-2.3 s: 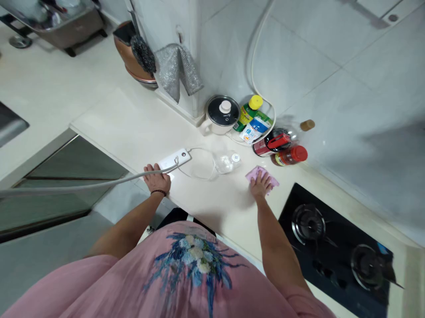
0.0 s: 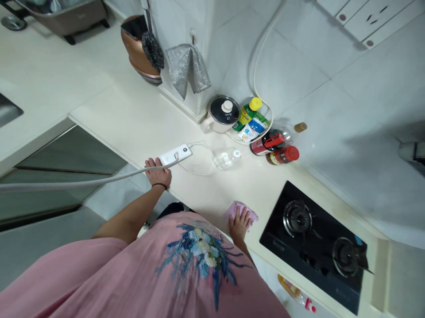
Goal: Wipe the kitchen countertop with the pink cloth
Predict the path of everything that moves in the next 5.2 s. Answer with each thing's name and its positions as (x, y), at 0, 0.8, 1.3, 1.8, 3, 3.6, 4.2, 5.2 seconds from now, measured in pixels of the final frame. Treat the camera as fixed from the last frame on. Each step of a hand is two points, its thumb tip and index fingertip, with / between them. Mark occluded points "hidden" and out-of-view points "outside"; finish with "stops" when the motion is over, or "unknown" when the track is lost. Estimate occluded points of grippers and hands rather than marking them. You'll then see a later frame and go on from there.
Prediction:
pink cloth: (241, 215) (243, 218) (234, 225) (234, 225) (234, 225) (255, 200) (266, 201) (264, 199)
clear plastic bottle with white cap: (226, 159) (226, 159) (226, 159) (231, 184) (238, 145) stops
right hand: (232, 217)/(238, 208) (232, 220)/(240, 211) (217, 173)/(239, 168) (236, 182)/(231, 181) (230, 158)/(248, 152) (246, 196)/(255, 195) (260, 199)/(269, 198) (259, 196)/(267, 196)

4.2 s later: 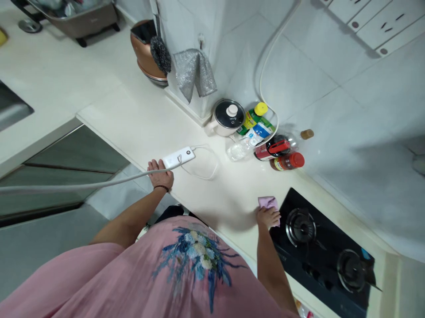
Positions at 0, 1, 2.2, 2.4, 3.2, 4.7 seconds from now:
pink cloth: (269, 208) (267, 207) (245, 230) (213, 209) (251, 239) hidden
right hand: (263, 205)/(272, 204) (261, 202)/(269, 202) (237, 226)/(249, 224) (203, 211)/(213, 200) (240, 236)/(251, 234) unknown

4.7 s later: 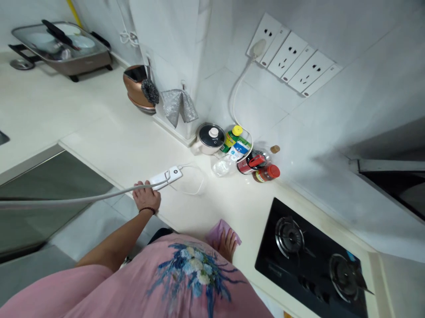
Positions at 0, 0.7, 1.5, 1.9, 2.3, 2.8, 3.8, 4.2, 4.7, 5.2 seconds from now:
pink cloth: hidden (234, 179) (201, 206) (200, 170) (189, 207) (240, 241) (232, 249) (248, 239) (200, 204) (253, 213)

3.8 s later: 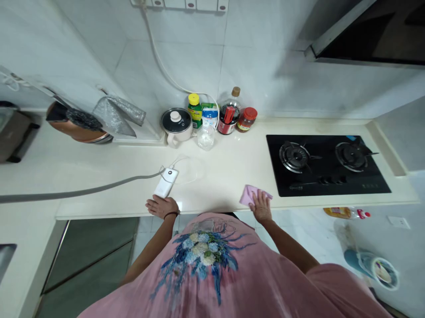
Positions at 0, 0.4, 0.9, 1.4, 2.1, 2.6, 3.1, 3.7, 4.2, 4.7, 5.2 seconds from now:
pink cloth: (256, 196) (263, 181) (209, 182) (256, 159) (256, 135) (247, 147) (221, 159) (251, 174) (212, 186) (264, 187) (207, 198)
right hand: (250, 203)/(251, 193) (255, 184)/(264, 178) (206, 192)/(204, 178) (250, 165)/(256, 157) (250, 138)/(255, 133) (241, 150)/(246, 144) (216, 165)/(218, 155) (243, 178)/(250, 170) (209, 195)/(209, 182) (257, 193)/(264, 185) (205, 208)/(203, 194)

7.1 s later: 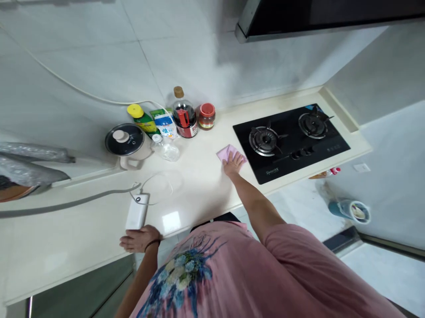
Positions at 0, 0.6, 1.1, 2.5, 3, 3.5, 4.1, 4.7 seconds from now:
pink cloth: (230, 156) (206, 198) (226, 165) (211, 156) (187, 197) (235, 186) (199, 206) (199, 206)
clear plastic bottle with white cap: (166, 148) (166, 148) (166, 148) (166, 148) (166, 148) (166, 148) (166, 148) (183, 182)
right hand: (224, 160)/(231, 152) (205, 207)/(199, 196) (226, 167)/(233, 158) (216, 158)/(222, 150) (196, 204)/(188, 194) (237, 183)/(240, 175) (174, 156)/(182, 142) (178, 181)/(183, 171)

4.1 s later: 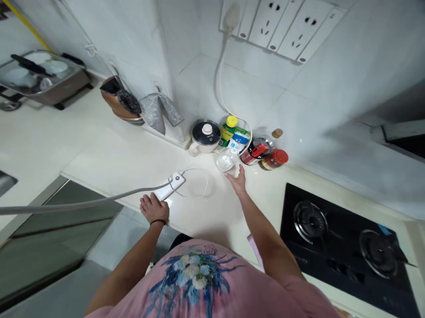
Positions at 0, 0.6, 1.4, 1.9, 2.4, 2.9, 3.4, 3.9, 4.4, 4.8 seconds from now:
pink cloth: (254, 246) (254, 246) (254, 246) (254, 246) (270, 247) (247, 195) (248, 210) (236, 178) (206, 182) (198, 177)
clear plastic bottle with white cap: (227, 160) (219, 196) (232, 220) (228, 161) stops
right hand: (227, 170)/(239, 164) (219, 193)/(225, 187) (230, 222)/(235, 212) (224, 165)/(237, 156) (254, 224)/(266, 219) (239, 194)/(245, 186) (243, 210)/(245, 200) (235, 178)/(239, 172) (208, 189)/(208, 178) (203, 180)/(205, 170)

